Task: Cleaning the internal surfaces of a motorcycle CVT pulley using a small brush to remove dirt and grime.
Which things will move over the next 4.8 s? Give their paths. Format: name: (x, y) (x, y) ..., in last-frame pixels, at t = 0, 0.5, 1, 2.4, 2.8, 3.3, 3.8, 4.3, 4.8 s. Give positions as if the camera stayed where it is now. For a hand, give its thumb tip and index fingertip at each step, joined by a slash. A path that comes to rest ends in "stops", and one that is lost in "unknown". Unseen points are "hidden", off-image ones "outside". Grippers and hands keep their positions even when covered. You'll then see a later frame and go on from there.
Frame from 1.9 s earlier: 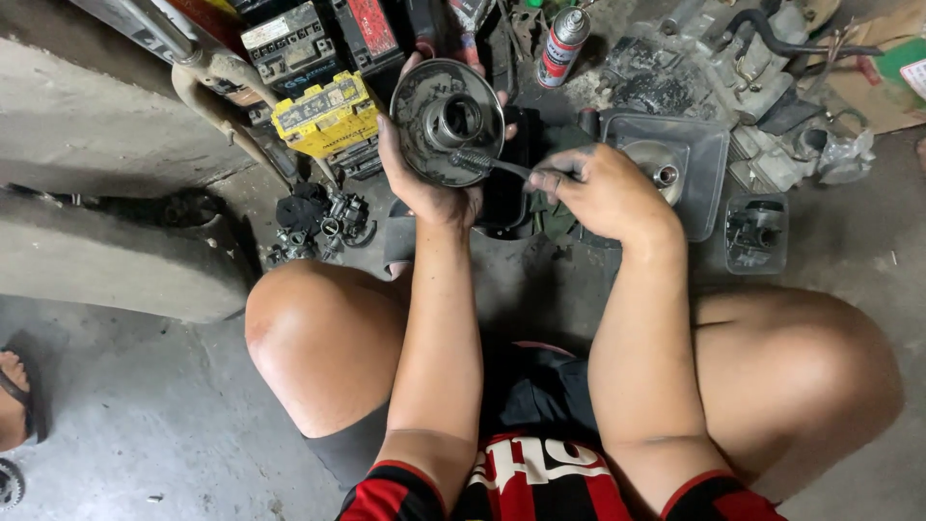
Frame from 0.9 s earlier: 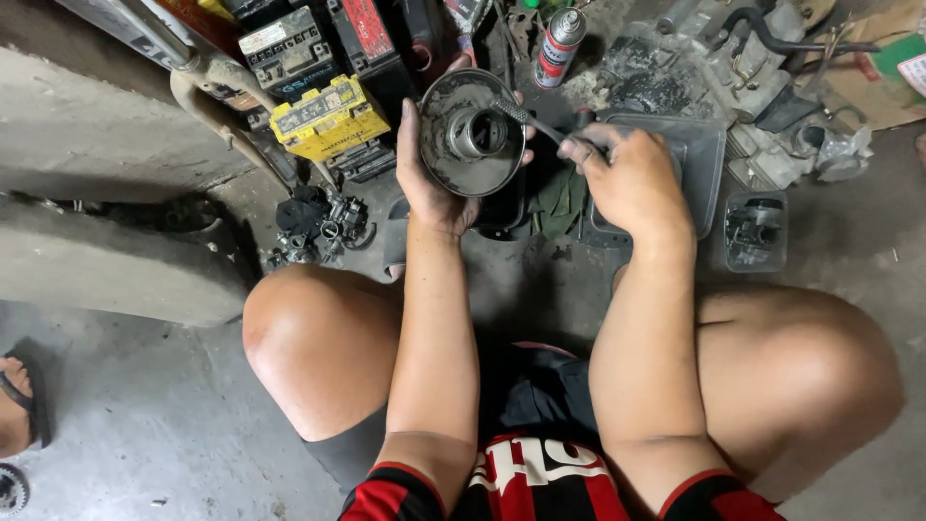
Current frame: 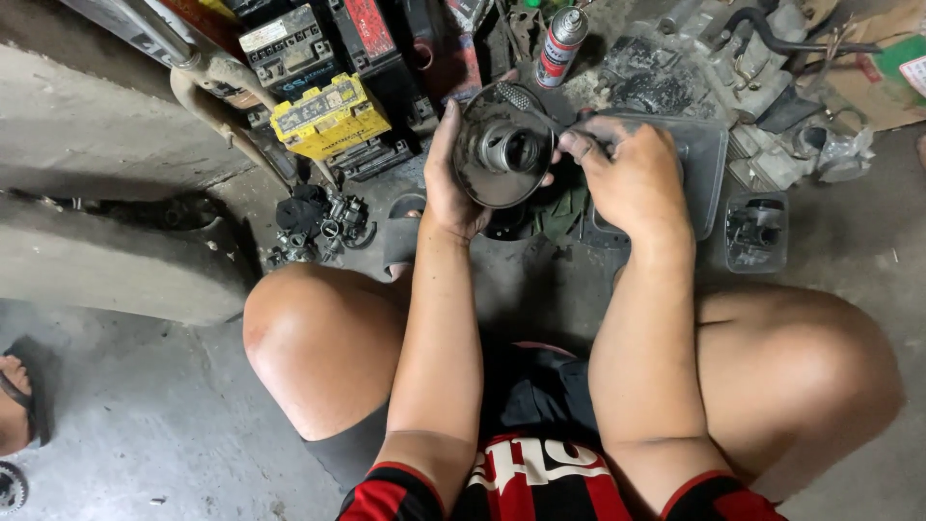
round metal CVT pulley half: (502, 146) (502, 149) (504, 157) (478, 147) (471, 138) (453, 127) (456, 126) (451, 111) (452, 119)
small dark toothbrush: (551, 124) (565, 128) (554, 146) (556, 153) (545, 139) (515, 168) (530, 165) (546, 149) (516, 154)
left hand: (452, 103)/(514, 76) (435, 101)/(521, 79) (432, 103)/(531, 94) (424, 108)/(494, 78) (423, 119)/(456, 78) (418, 138)/(432, 54) (442, 142)/(442, 61) (461, 126)/(441, 64) (458, 133)/(443, 67)
right hand: (570, 143)/(584, 130) (587, 145)/(602, 137) (580, 156)/(590, 147) (586, 165)/(598, 163) (557, 151)/(570, 147) (540, 179)/(542, 179) (555, 176)/(566, 178) (564, 160)/(584, 163) (537, 160)/(543, 158)

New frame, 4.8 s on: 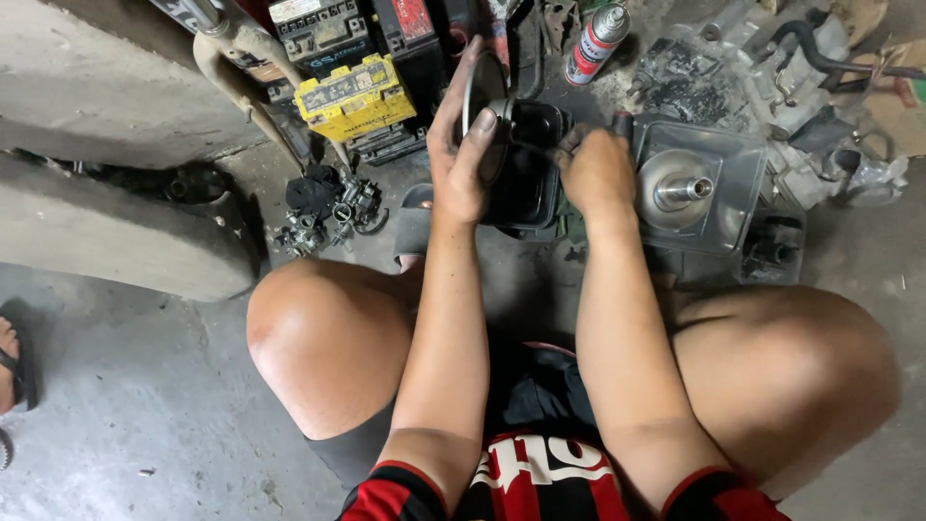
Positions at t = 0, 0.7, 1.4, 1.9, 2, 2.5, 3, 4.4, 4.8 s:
small dark toothbrush: (541, 151) (569, 158) (558, 156) (558, 160) (553, 164) (568, 149) (538, 165) (586, 137) (543, 153)
left hand: (494, 125)/(483, 55) (410, 113)/(439, 46) (435, 138)/(455, 48) (410, 137)/(461, 44) (421, 135)/(465, 44) (440, 101)/(479, 46) (400, 114)/(459, 48) (406, 109)/(447, 50) (488, 100)/(482, 56)
right hand: (562, 159)/(568, 157) (598, 165)/(593, 191) (585, 163)/(587, 184) (587, 167)/(586, 184) (580, 170)/(577, 186) (592, 155)/(597, 154) (567, 172)/(568, 186) (610, 147)/(628, 143) (565, 163)/(567, 160)

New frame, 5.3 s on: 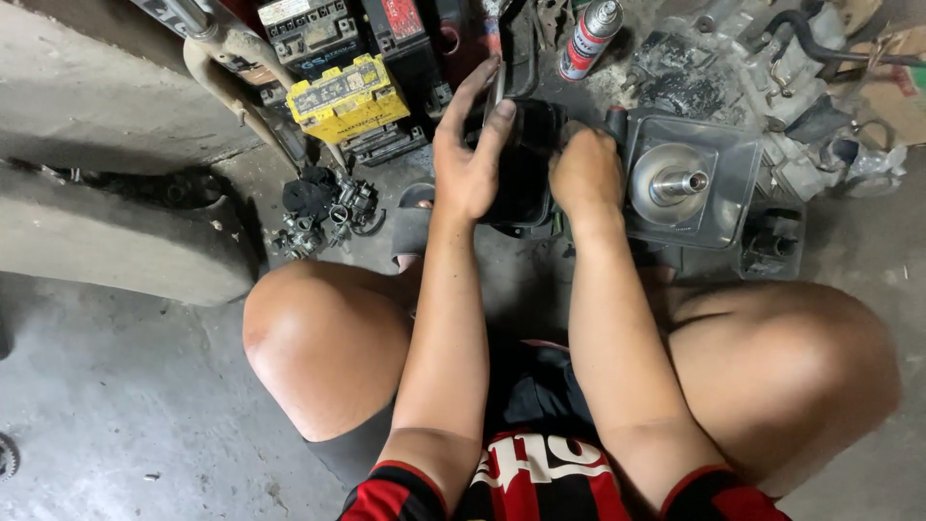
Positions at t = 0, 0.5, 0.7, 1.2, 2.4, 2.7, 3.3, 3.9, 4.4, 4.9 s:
round metal CVT pulley half: (501, 95) (484, 123) (509, 143) (526, 160) (520, 150) (508, 142) (503, 140) (496, 130) (499, 122) (493, 116)
small dark toothbrush: (541, 151) (567, 110) (559, 132) (572, 143) (571, 129) (583, 129) (582, 139) (577, 125) (574, 131) (561, 138)
left hand: (506, 111)/(496, 68) (418, 100)/(495, 81) (457, 104)/(535, 98) (493, 104)/(549, 125) (479, 107)/(544, 117) (467, 102)/(534, 103) (467, 100)/(511, 100) (458, 99)/(505, 91) (469, 117)/(508, 70) (471, 134)/(499, 62)
right hand: (562, 158)/(564, 144) (590, 121)/(598, 125) (584, 144)/(591, 138) (591, 149)/(606, 143) (593, 139)/(607, 130) (604, 142)/(615, 137) (607, 149)/(622, 143) (603, 135)/(615, 132) (599, 142)/(612, 139) (585, 147)/(598, 145)

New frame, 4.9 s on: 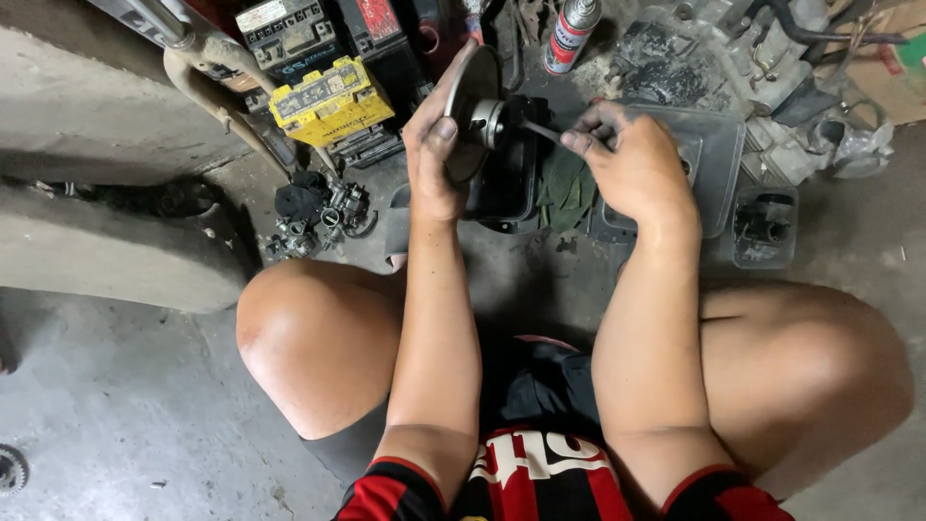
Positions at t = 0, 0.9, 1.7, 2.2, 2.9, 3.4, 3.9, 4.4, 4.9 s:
round metal CVT pulley half: (473, 113) (464, 112) (459, 111) (457, 111) (455, 110) (506, 108) (493, 125) (486, 126) (472, 119)
small dark toothbrush: (547, 133) (537, 168) (539, 155) (536, 159) (561, 134) (561, 96) (564, 94) (545, 111) (555, 130)
left hand: (451, 132)/(477, 58) (447, 143)/(465, 58) (429, 143)/(450, 55) (433, 144)/(444, 55) (429, 140)/(442, 52) (501, 131)/(480, 87) (468, 116)/(474, 88) (437, 102)/(480, 65) (409, 107)/(460, 73)
right hand: (571, 142)/(584, 139) (559, 171)/(574, 169) (563, 162)/(575, 160) (568, 165)/(581, 156) (584, 141)/(599, 153) (581, 135)/(577, 133) (584, 125)/(586, 125) (575, 139)/(574, 123) (582, 150)/(587, 144)

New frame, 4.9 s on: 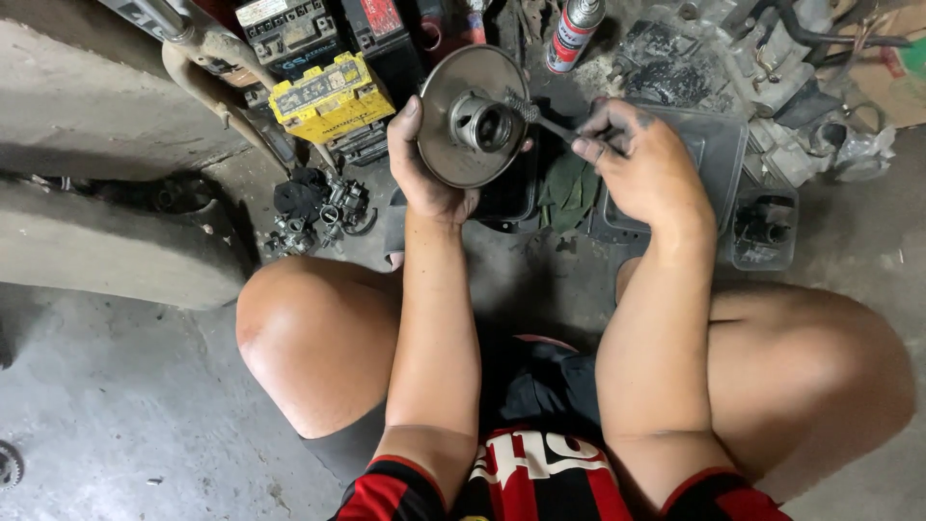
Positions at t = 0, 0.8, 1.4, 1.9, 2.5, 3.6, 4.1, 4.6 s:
round metal CVT pulley half: (473, 117) (458, 106) (457, 103) (452, 102) (443, 78) (496, 102) (483, 105) (444, 121)
small dark toothbrush: (557, 129) (520, 157) (496, 157) (532, 143) (543, 132) (515, 142) (517, 139) (558, 123)
left hand: (409, 106)/(461, 71) (400, 116)/(448, 54) (392, 108)/(426, 74) (390, 106)/(423, 65) (443, 88)/(432, 53) (506, 121)/(487, 70) (490, 128)/(474, 74) (382, 128)/(413, 90)
right hand: (584, 149)/(589, 143) (547, 177)/(550, 168) (523, 173)/(537, 173) (555, 159)/(559, 154) (565, 149)/(562, 141) (555, 144)/(544, 148) (559, 137)/(545, 132) (585, 130)/(579, 154)

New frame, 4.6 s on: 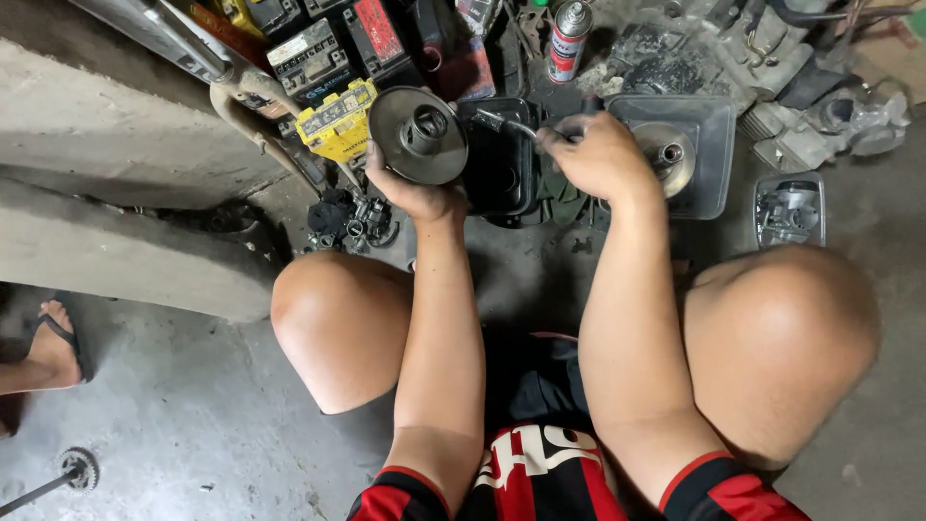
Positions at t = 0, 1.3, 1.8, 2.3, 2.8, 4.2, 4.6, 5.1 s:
round metal CVT pulley half: (418, 135) (438, 129) (467, 128) (456, 130) (455, 130) (424, 130) (431, 132) (432, 134)
small dark toothbrush: (524, 130) (509, 118) (520, 128) (510, 182) (521, 158) (490, 167) (478, 178) (482, 169)
left hand: (364, 144)/(391, 111) (389, 131)/(410, 100) (467, 152)/(461, 93) (454, 158)/(449, 93) (451, 162)/(448, 93) (369, 147)/(397, 113) (380, 148)/(406, 107) (385, 152)/(408, 106)
right hand: (547, 133)/(548, 157) (529, 137)/(531, 131) (539, 143)/(547, 134) (532, 191)/(533, 191) (542, 170)/(543, 164) (507, 177)/(536, 207) (487, 183)/(518, 210) (500, 177)/(501, 183)

